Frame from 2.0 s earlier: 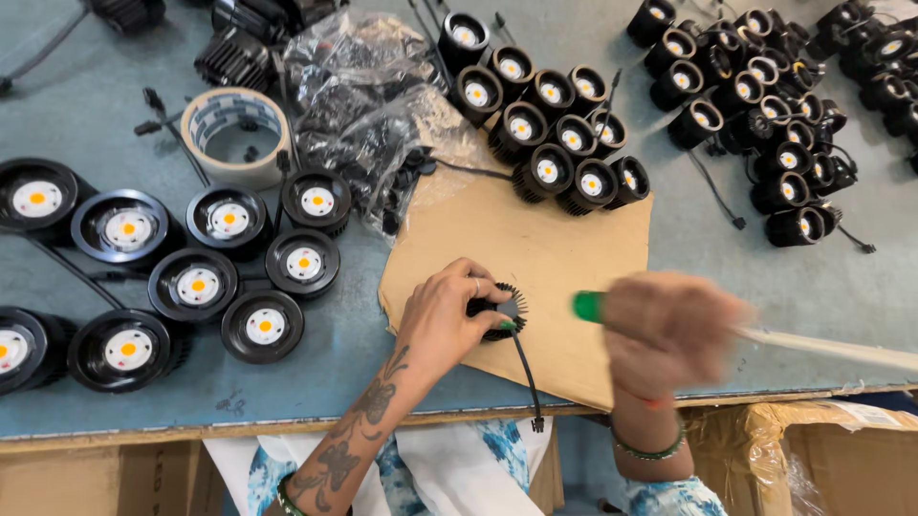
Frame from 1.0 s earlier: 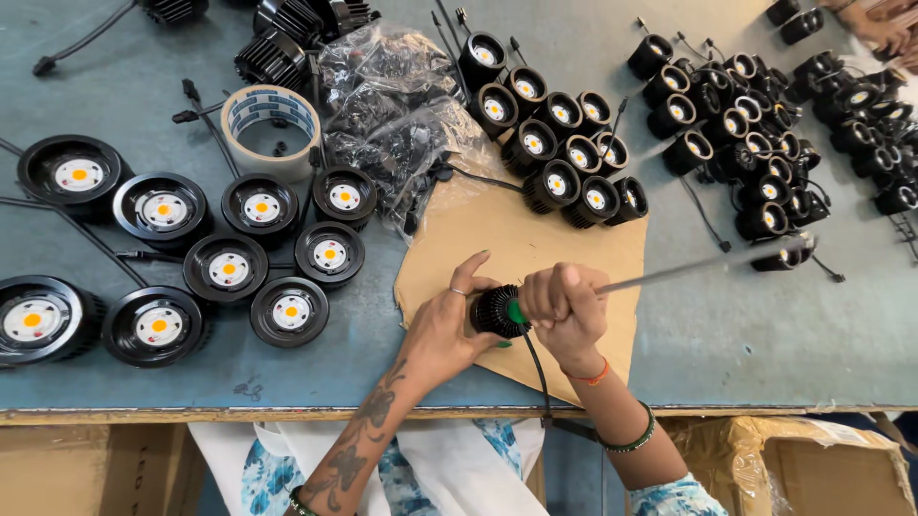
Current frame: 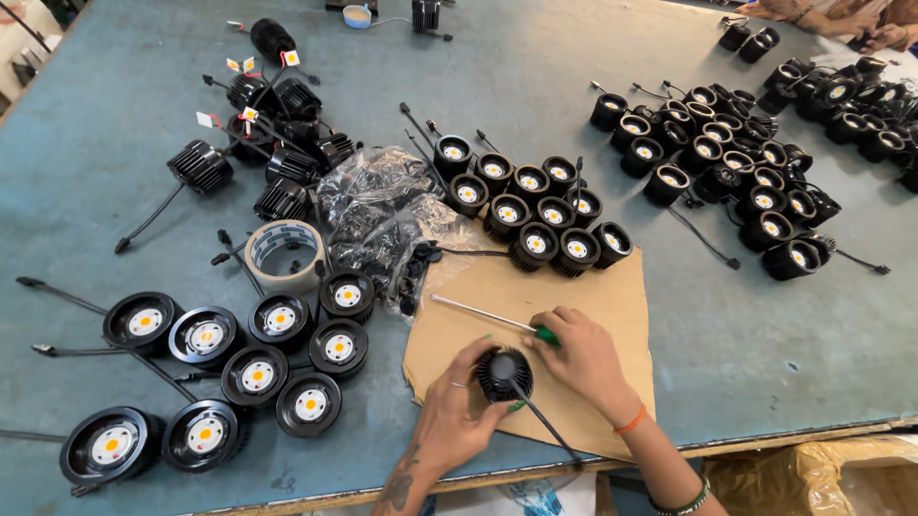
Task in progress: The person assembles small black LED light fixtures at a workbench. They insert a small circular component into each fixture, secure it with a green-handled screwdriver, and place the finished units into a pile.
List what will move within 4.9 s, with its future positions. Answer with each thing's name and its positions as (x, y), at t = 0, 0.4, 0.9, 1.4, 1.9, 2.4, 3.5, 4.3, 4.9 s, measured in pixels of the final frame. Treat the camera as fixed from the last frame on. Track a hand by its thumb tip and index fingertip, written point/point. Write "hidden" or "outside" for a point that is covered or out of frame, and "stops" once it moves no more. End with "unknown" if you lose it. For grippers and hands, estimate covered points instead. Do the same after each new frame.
black LED fixture with cable: (503, 376) (466, 353) (491, 114) (471, 132) stops
black LED fixture with cable: (666, 183) (666, 183) (666, 183) (666, 183) (664, 177) (697, 241) (485, 384) (486, 384) (489, 378)
left hand: (508, 403)/(486, 336) (467, 365)/(421, 318) (481, 364)/(465, 330) (470, 370)/(466, 351) (467, 365)/(469, 358) (474, 371)/(472, 364) (515, 417)/(478, 336) (487, 416)/(489, 380) (486, 401)/(491, 372)
right hand: (527, 338)/(535, 323) (466, 388)/(464, 314) (483, 140)/(501, 87) (457, 139)/(464, 117) (639, 196)/(666, 155) (688, 253)/(697, 213) (510, 374)/(497, 349) (499, 447)/(493, 431) (447, 312)/(441, 303)

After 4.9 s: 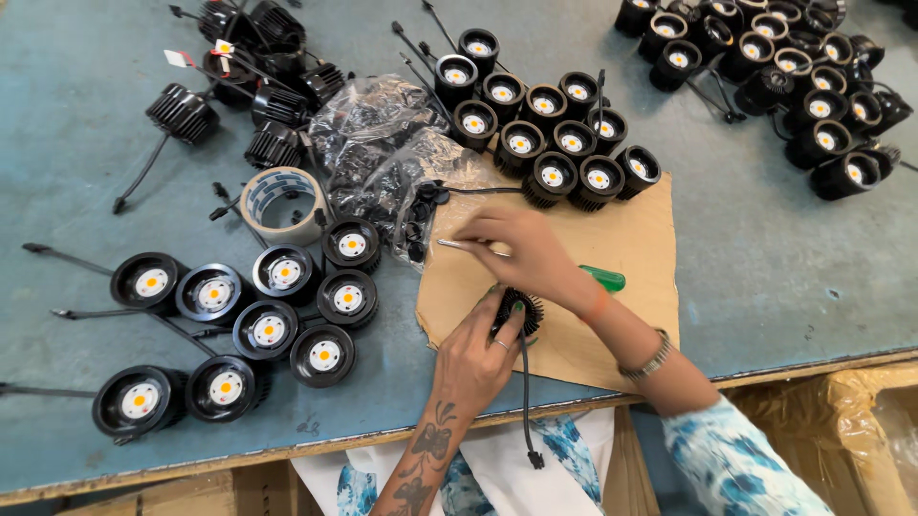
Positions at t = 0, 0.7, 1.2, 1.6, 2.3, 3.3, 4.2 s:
green-handled screwdriver: (591, 275) (591, 275) (591, 275) (591, 275) (591, 275) (591, 275) (535, 262)
small round black cap: hidden (550, 278) (565, 298) (526, 305) (529, 304) (532, 309) (521, 307)
left hand: (515, 336)/(520, 307) (518, 336)/(522, 314) (518, 340)/(520, 322) (518, 340)/(522, 318) (525, 339)/(535, 320) (522, 343)/(523, 333) (518, 347)/(516, 315)
right hand: (469, 247)/(461, 238) (557, 281)/(551, 276) (564, 310)/(560, 288) (541, 311)/(523, 290) (543, 312)/(530, 291) (541, 322)/(534, 310) (566, 278)/(565, 246)

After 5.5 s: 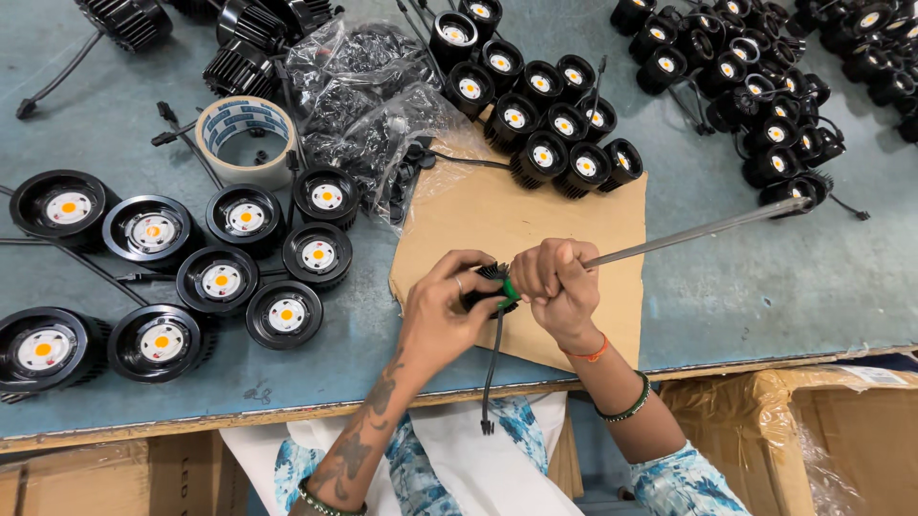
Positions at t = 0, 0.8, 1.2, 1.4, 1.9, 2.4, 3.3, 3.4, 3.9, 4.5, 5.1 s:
green-handled screwdriver: (617, 257) (686, 273) (654, 260) (697, 292) (623, 261) (695, 274) (717, 293) (770, 327) (709, 263) (631, 260) (727, 275)
black LED fixture with cable: (491, 288) (496, 289) (495, 288) (498, 288) (493, 288) (506, 297) stops
left hand: (494, 302)/(496, 284) (499, 302)/(502, 272) (501, 300)/(503, 270) (499, 301)/(503, 270) (496, 296)/(507, 264) (509, 308)/(512, 278) (508, 311)/(510, 283) (509, 310)/(511, 282) (505, 324)/(510, 265) (521, 328)/(494, 224) (514, 326)/(502, 236)
right hand: (571, 250)/(560, 292) (640, 264)/(616, 301) (604, 256)/(597, 291) (611, 262)/(602, 300) (553, 255)/(561, 293) (620, 264)/(612, 304) (686, 273)/(657, 305) (678, 287)/(670, 321) (661, 244)/(642, 288) (574, 255)/(578, 292) (670, 247)/(654, 285)

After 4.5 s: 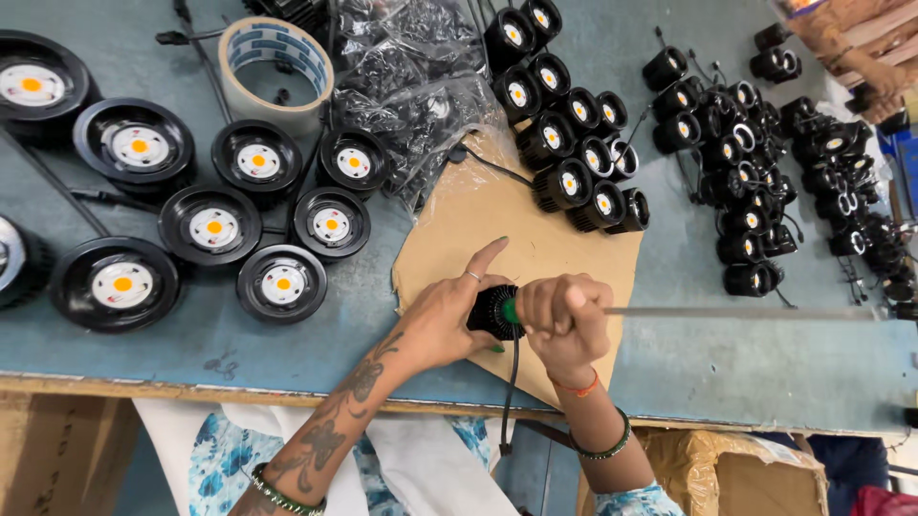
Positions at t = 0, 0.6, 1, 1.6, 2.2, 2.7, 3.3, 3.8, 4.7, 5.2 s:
green-handled screwdriver: (638, 311) (726, 349) (669, 269) (524, 266) (555, 284) stops
black LED fixture with cable: (496, 311) (497, 309) (492, 306) (427, 241) (408, 236) (423, 240) (419, 241) (435, 250) (467, 291) (611, 62)
left hand: (499, 348)/(502, 238) (493, 344)/(506, 252) (485, 341)/(508, 260) (394, 222)/(430, 220) (376, 217)/(420, 229) (380, 222)/(405, 221) (386, 217)/(425, 231) (391, 223)/(428, 231) (458, 309)/(450, 265) (450, 284)/(451, 265)
right hand: (582, 292)/(571, 327) (680, 309)/(649, 339) (647, 262)/(610, 287) (544, 281)/(557, 265) (439, 298)/(470, 229) (413, 277)/(435, 209) (484, 289)/(477, 278) (443, 299)/(467, 222) (460, 333)/(460, 246) (639, 39)/(612, 37)

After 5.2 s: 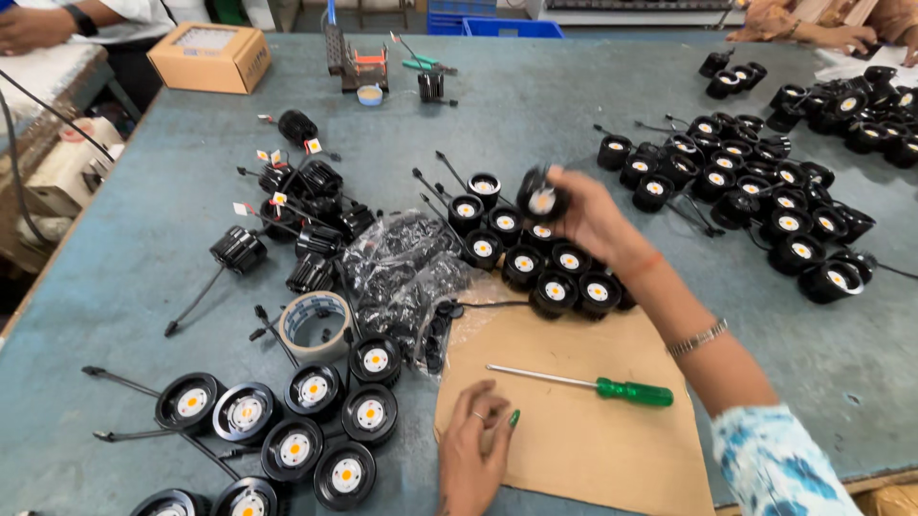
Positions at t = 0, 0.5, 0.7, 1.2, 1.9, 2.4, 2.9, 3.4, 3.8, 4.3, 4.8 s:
green-handled screwdriver: (585, 384) (585, 384) (585, 384) (585, 384) (585, 384) (585, 384) (581, 392) (602, 368) (607, 366) (608, 374) (608, 374)
black LED fixture with cable: (544, 193) (524, 191) (511, 189) (522, 187) stops
left hand: (506, 419)/(501, 401) (506, 427)/(499, 428) (501, 433)/(496, 434) (501, 428)/(496, 430) (494, 417)/(480, 385) (513, 439)/(487, 388) (564, 479)/(509, 414) (605, 467)/(539, 401) (607, 458)/(560, 392) (566, 467)/(518, 400) (563, 483)/(527, 402)
right hand: (553, 172)/(536, 178) (523, 161)/(542, 164) (513, 159)/(528, 164) (510, 165)/(509, 165) (540, 192)/(534, 170) (638, 369)/(650, 332) (609, 420)/(614, 386) (630, 396)/(636, 381) (634, 394)/(640, 378) (702, 342)/(715, 324) (783, 295)/(827, 254)

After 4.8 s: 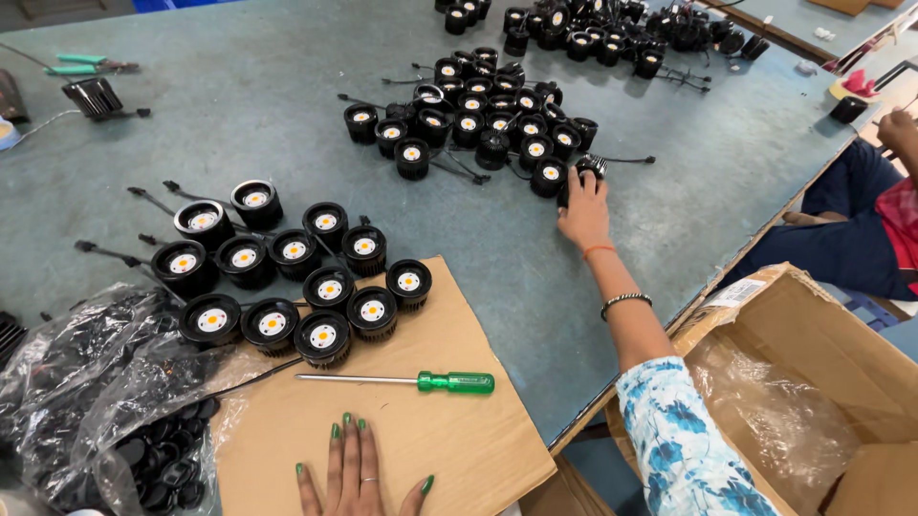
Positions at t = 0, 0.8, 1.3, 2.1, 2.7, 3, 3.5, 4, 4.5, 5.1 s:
black LED fixture with cable: (574, 191) (537, 304) (383, 475) outside (347, 507) (352, 504) (351, 504) (348, 503) (349, 499) (353, 493)
left hand: (424, 481)/(360, 425) (429, 491)/(358, 427) (393, 513)/(346, 461) outside/(340, 463) outside/(363, 480) outside/(365, 481) outside/(372, 490) (374, 513)/(364, 486) outside/(369, 498) (380, 505)/(374, 487)
right hand: (556, 209)/(573, 162) (556, 286)/(523, 281) (414, 414)/(375, 440) (345, 482)/(318, 433) outside outside outside outside/(380, 515) (356, 443)/(338, 442) (239, 457)/(208, 446)

